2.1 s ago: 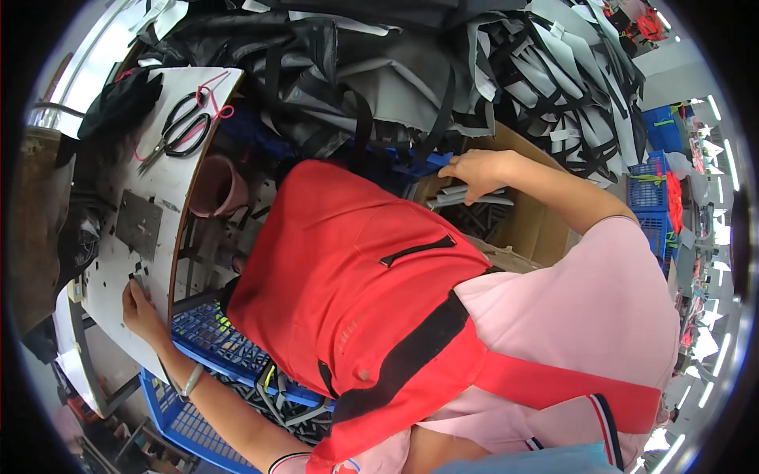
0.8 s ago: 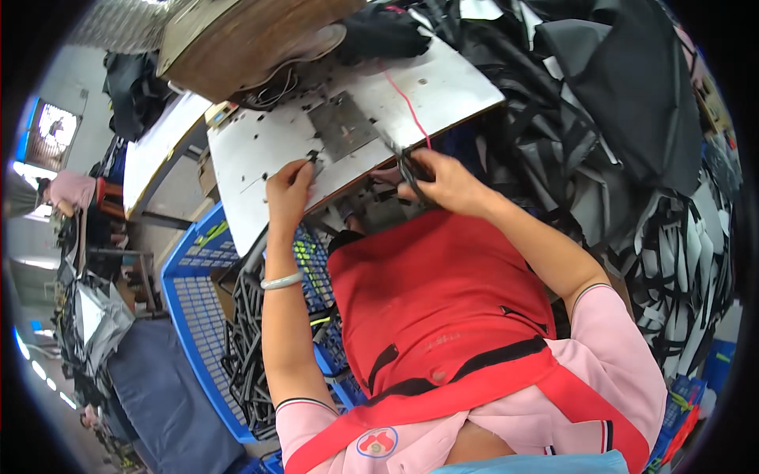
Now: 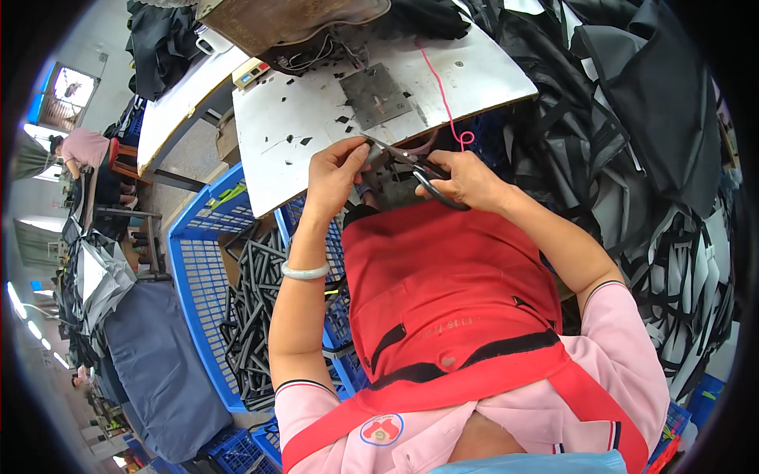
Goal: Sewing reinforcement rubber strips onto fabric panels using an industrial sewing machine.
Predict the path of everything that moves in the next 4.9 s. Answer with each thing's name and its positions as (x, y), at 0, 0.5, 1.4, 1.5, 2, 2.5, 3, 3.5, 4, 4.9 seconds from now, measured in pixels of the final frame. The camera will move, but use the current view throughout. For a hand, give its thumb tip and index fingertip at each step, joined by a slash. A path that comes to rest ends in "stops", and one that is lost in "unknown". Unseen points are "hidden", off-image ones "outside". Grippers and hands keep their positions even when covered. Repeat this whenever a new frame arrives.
black-handled scissors: (417, 169) (451, 70) (473, 65) stops
chain of linked gray strips: (362, 172) (263, 181) (435, 156) (431, 152) (388, 193) (403, 152) (380, 97) (377, 79) (308, 138) (395, 111)
left hand: (365, 147)/(366, 142) (347, 93)/(343, 89) (433, 139)/(429, 135) (421, 138)/(419, 139) (369, 180)/(377, 186) (390, 162)/(391, 162) (367, 101)/(365, 103) (363, 82)/(361, 84) (327, 81)/(326, 83) (377, 118)/(377, 119)
right hand: (419, 190)/(432, 180) (463, 80)/(463, 62) (394, 177)/(396, 182) (406, 161)/(403, 168) (448, 206)/(446, 200) (418, 152)/(421, 133) (401, 99)/(400, 81) (398, 83)/(391, 63) (408, 83)/(402, 65) (429, 111)/(423, 83)

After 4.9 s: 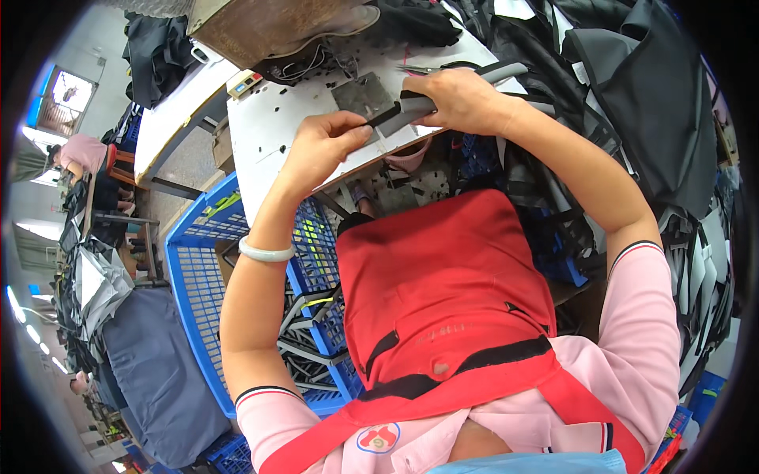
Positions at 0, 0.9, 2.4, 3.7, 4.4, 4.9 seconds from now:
chain of linked gray strips: (385, 121) (357, 66) (366, 89) (379, 132) (368, 85) (303, 149)
bundle of cut gray strips: (498, 75) (492, 50) (457, 58) (470, 107) (467, 72) (430, 66)
left hand: (366, 129)/(368, 129) (335, 81)/(337, 84) (347, 95)/(344, 99) (348, 145)/(353, 152) (340, 96)/(341, 101) (327, 97)/(331, 100)
right hand: (419, 121)/(413, 92) (402, 71)/(394, 42) (415, 88)/(411, 46) (441, 119)/(431, 77) (429, 83)/(424, 37) (433, 90)/(424, 59)

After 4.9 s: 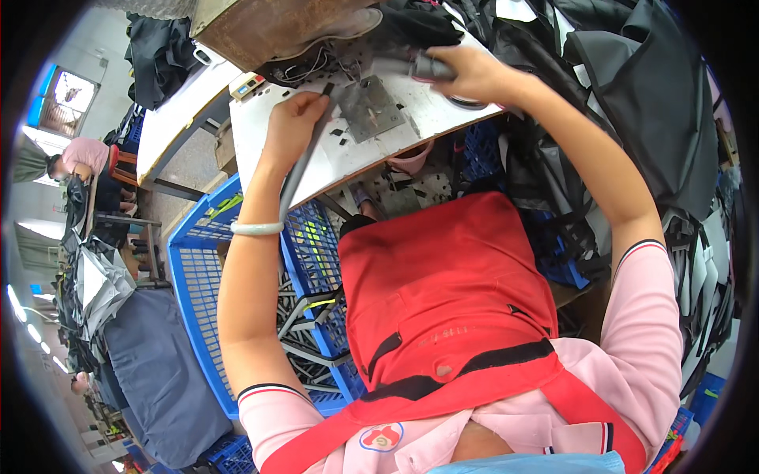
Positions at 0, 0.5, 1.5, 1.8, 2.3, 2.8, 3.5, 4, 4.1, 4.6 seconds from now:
chain of linked gray strips: (306, 152) (354, 172) (382, 84) (378, 77) (262, 224) (268, 225) (293, 267) (374, 284) (408, 260) (409, 276)
bundle of cut gray strips: (433, 69) (407, 133) (467, 67) (464, 64) (519, 220) hidden hidden hidden hidden hidden
left hand: (330, 99)/(334, 102) (361, 149)/(367, 163) (356, 94)/(355, 99) (348, 86)/(351, 90) (314, 137)/(310, 135) (315, 139)/(310, 137) (357, 156)/(358, 157) (438, 255)/(438, 250) (411, 265)/(410, 265) (397, 280)/(396, 278)
right hand: (435, 93)/(426, 62) (420, 156)/(402, 129) (443, 83)/(437, 38) (442, 81)/(436, 34) (516, 241)/(507, 210) (522, 274)/(519, 265) (466, 260)/(463, 249) (432, 263)/(424, 261) (438, 250)/(430, 255) (433, 243)/(431, 250)

